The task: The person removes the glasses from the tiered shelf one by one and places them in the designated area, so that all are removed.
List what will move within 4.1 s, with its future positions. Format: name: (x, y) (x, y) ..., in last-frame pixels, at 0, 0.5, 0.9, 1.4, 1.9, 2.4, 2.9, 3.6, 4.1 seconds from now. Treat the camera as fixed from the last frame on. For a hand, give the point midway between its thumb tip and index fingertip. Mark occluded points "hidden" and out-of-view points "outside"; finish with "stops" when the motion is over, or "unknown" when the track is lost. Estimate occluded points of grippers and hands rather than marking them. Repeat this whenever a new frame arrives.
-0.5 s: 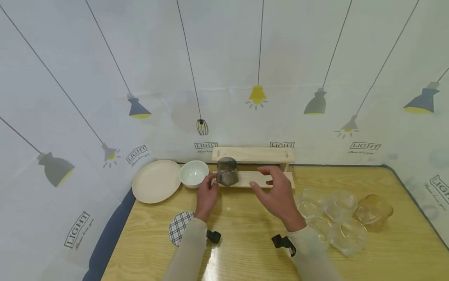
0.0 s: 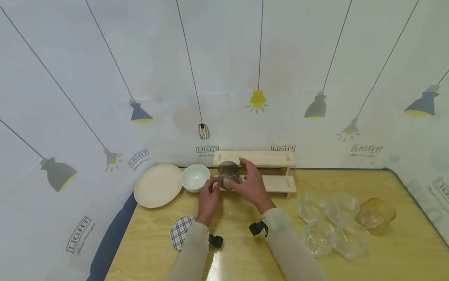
smoky gray faceted glass: (229, 175) (229, 174) (230, 176) (239, 179) (248, 193) (278, 206) (332, 214) (388, 226) (410, 241)
right hand: (234, 167) (228, 170) (228, 172) (236, 175) (245, 187) (276, 199) (328, 205) (383, 214) (407, 226)

